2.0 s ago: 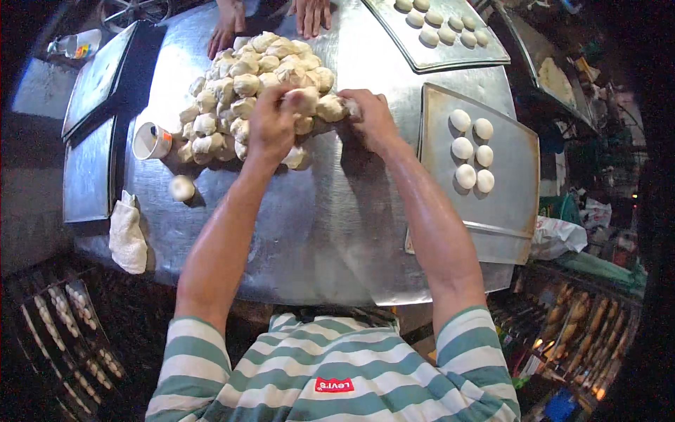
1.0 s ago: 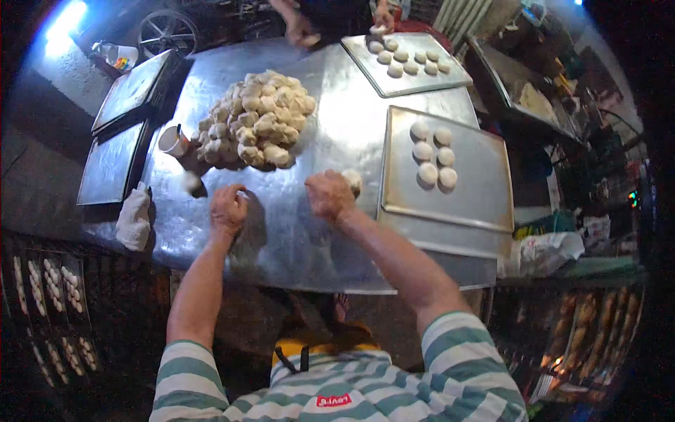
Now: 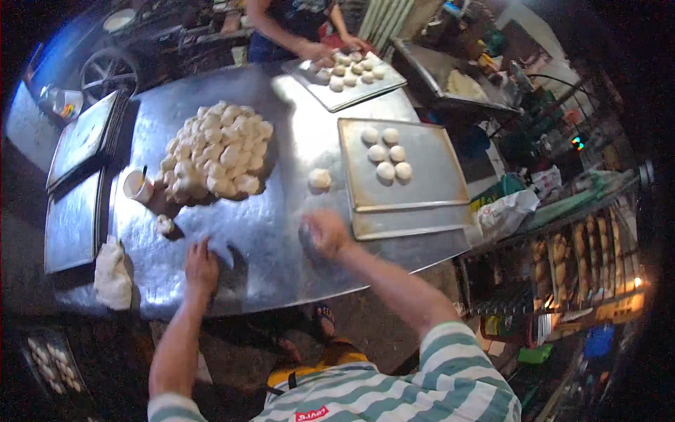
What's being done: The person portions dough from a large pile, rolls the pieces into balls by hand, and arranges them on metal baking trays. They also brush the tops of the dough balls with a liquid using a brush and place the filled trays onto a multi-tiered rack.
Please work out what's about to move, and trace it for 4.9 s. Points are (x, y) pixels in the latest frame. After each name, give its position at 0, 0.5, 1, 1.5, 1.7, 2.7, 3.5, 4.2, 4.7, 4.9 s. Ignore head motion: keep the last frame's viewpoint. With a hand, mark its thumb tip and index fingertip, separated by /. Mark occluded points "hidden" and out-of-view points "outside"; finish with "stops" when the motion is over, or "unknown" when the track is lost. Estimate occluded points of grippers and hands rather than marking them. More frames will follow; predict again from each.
dough ball: hidden hidden hidden hidden hidden hidden (223, 260) (278, 222) (323, 191) (411, 140)
dough ball: hidden hidden hidden hidden hidden (291, 213) (313, 219) (314, 221) (370, 190) (430, 148)
left hand: (211, 255)/(213, 237) (223, 272)/(227, 255) (227, 260)/(232, 243) (233, 243)/(237, 228) (219, 236)/(219, 221) (230, 241)/(232, 226) (219, 224)/(204, 209) (226, 221)/(206, 205) (322, 199)/(313, 187) (407, 144)/(401, 135)
right hand: (306, 229)/(301, 223) (306, 248)/(299, 238) (293, 237)/(289, 230) (289, 227)/(285, 221) (296, 222)/(293, 214) (294, 215)/(290, 209) (303, 215)/(306, 209) (291, 182)/(303, 177) (374, 191)/(373, 184) (426, 149)/(427, 142)

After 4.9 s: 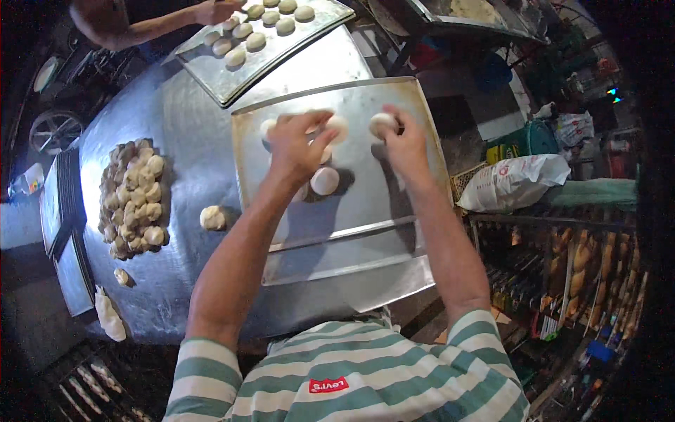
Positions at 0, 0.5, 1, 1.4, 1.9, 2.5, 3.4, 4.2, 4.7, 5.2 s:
dough ball: (335, 128) (349, 111) stops
dough ball: (383, 126) (379, 107) stops
dough ball: (213, 218) (213, 218) (213, 218) (209, 213) (237, 273) hidden hidden hidden hidden hidden
dough ball: hidden hidden (165, 227) (166, 227) (170, 303) hidden hidden hidden hidden hidden
left hand: (331, 135)/(324, 119) (310, 145)/(302, 132) (314, 194)/(307, 169) (169, 224)/(158, 218) (173, 306)/(165, 297) (175, 288)/(165, 273) (177, 269)/(171, 254) (176, 283)/(171, 270) (182, 278)/(179, 265) (179, 267)/(178, 256)
right hand: (377, 127)/(380, 113) (355, 148)/(359, 131) (348, 183)/(334, 160) (217, 221)/(211, 208) (238, 264)/(235, 258) (214, 257)/(216, 249) (208, 234)/(204, 228) (216, 244)/(209, 237) (210, 235)/(202, 230) (206, 223)/(196, 219)

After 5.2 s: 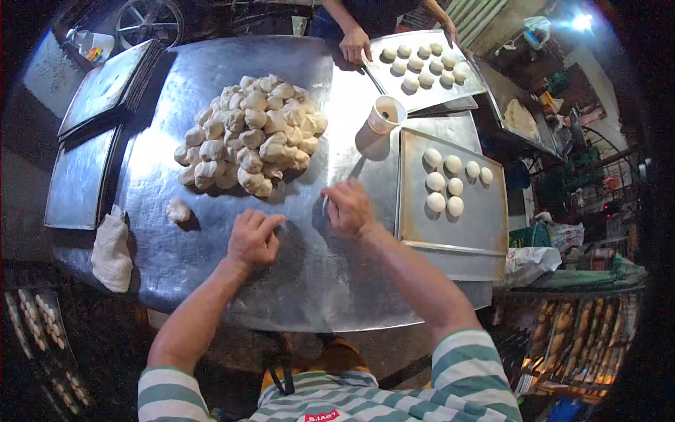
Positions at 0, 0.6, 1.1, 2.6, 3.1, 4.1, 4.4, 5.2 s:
dough ball: hidden hidden (352, 212) (356, 238) (479, 199) (485, 199) stops
dough ball: hidden hidden (245, 233) (254, 263) (469, 196) (469, 197) (475, 196) (475, 196)
dough ball: hidden hidden hidden hidden hidden hidden (252, 141) (236, 231)
left hand: (269, 236)/(279, 223) (251, 227)/(256, 211) (255, 232)/(248, 229) (253, 261)/(244, 251) (466, 195)/(463, 185) (407, 183)/(408, 172) (270, 141)/(261, 124) (246, 234)/(229, 220)
right hand: (335, 203)/(328, 195) (340, 199)/(337, 192) (343, 209)/(347, 198) (357, 234)/(363, 219) (476, 199)/(478, 189) (473, 201)/(476, 186) (393, 184)/(392, 175) (348, 212)/(350, 204)

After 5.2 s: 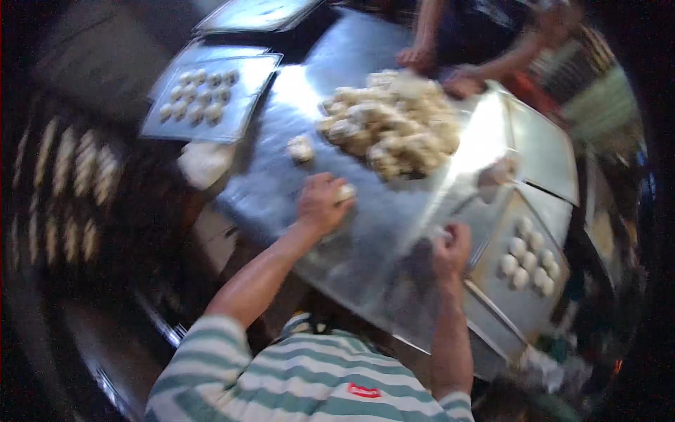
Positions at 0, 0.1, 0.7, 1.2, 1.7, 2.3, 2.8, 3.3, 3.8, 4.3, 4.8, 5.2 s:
dough ball: (344, 193) hidden hidden hidden hidden hidden hidden hidden (349, 195) (337, 205) (335, 209) (334, 212)
dough ball: (444, 236) (440, 251) hidden hidden hidden hidden hidden (451, 216) (444, 231) (443, 230) (438, 239) (442, 238)
left hand: (351, 200)/(343, 180) (345, 196)/(341, 176) (335, 199)/(341, 184) (334, 225)/(351, 202) (353, 218)/(373, 198) (370, 198)/(387, 187) (371, 191)/(383, 181) (364, 194)/(378, 182) (358, 197)/(370, 181) (345, 203)/(338, 191) (360, 185)/(348, 155) (368, 190)/(355, 156)
right hand: (442, 232)/(447, 226) (443, 250)/(445, 244) (436, 251)/(438, 246) (430, 263)/(430, 252) (433, 247)/(433, 234) (447, 222)/(446, 213) (454, 219)/(452, 207) (448, 217)/(448, 211) (439, 222)/(439, 213) (434, 223)/(445, 215) (446, 210)/(446, 211) (453, 194)/(459, 190)

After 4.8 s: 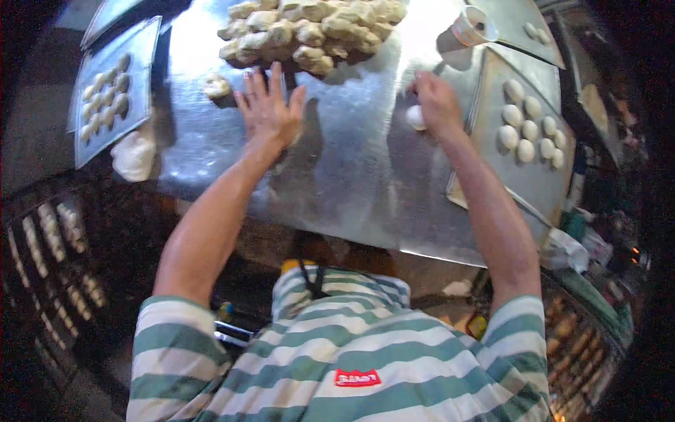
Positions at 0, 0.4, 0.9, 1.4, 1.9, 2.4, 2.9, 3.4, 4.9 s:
white plastic cup: (472, 27) (472, 27) (472, 27) (472, 27) (472, 27) (472, 27) (472, 27) (472, 27) (535, 89)
yellow and black pastry brush: hidden (479, 27) (479, 27) (479, 27) (479, 27) (479, 27) (479, 27) (479, 27) (528, 109)
dough ball: (281, 126) (281, 130) (280, 136) (532, 173) stops
dough ball: (417, 117) (420, 115) (421, 132) (544, 184) (545, 188) (545, 188) (545, 188) (547, 184) (551, 186)
left hand: (300, 88)/(273, 63) (310, 89)/(279, 61) (285, 137)/(271, 123) (536, 176)/(529, 157) (543, 132)/(541, 114) (548, 128)/(539, 112) (542, 156)/(539, 136) (532, 185)/(535, 163) (509, 103)/(529, 53)
right hand: (414, 82)/(416, 84) (416, 62)/(422, 57) (424, 140)/(432, 127) (542, 187)/(546, 173) (550, 157)/(558, 152) (554, 146)/(561, 139) (547, 165)/(555, 156) (539, 187)/(552, 175) (542, 111)/(539, 106)

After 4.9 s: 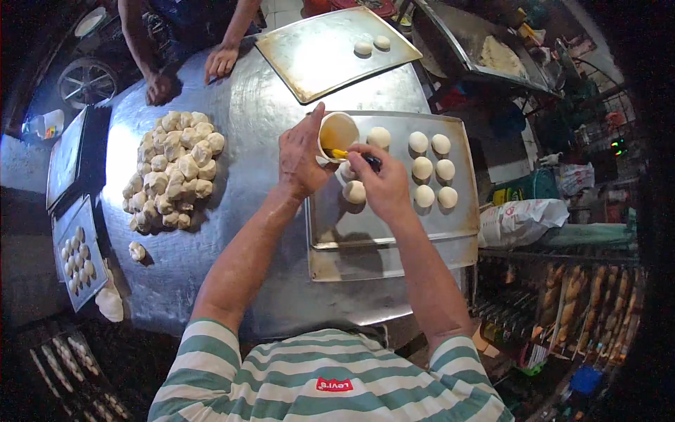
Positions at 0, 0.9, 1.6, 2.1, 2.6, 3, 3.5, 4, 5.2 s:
metal baking tray with browned edges: (394, 178) (394, 178) (394, 178) (394, 178) (394, 178) (394, 178) (394, 178) (390, 176) (177, 395)
white plastic cup: (336, 137) (308, 142) (288, 178) (284, 212) (150, 245) (102, 220) stops
yellow and black pastry brush: (351, 156) (465, 157) (379, 194) (404, 236) (161, 246) hidden hidden hidden (86, 242)
dough ball: (419, 142) (419, 142) (419, 142) (419, 142) (419, 142) (419, 142) (419, 142) (419, 142) (148, 404)
dough ball: (441, 143) (441, 143) (441, 143) (441, 143) (441, 143) (441, 143) (441, 143) (441, 143) (135, 394)
dough ball: (445, 170) (445, 170) (445, 170) (445, 170) (445, 170) (445, 170) (445, 170) (445, 170) (142, 394)
dough ball: (422, 168) (422, 168) (422, 168) (422, 168) (422, 168) (422, 168) (422, 168) (422, 168) (156, 402)
dough ball: (424, 196) (424, 196) (424, 196) (424, 196) (428, 198) (427, 190) (417, 191) (408, 193) (170, 384)
dough ball: (447, 197) (447, 197) (447, 197) (447, 197) (447, 197) (447, 197) (447, 197) (447, 197) (151, 391)
left hand: (339, 160)/(315, 104) (321, 162)/(277, 113) (303, 193)/(257, 148) (298, 224)/(244, 188) (183, 243)/(128, 238) (118, 211)/(97, 218) (229, 244)/(213, 227) (297, 226)/(285, 212) outside
right hand: (360, 150)/(361, 144) (472, 160)/(471, 160) (390, 200)/(393, 192) (399, 236)/(403, 227) (418, 197)/(434, 177) (421, 195)/(440, 181) (414, 203)/(426, 182) (459, 197)/(469, 187) (148, 322)/(150, 325)

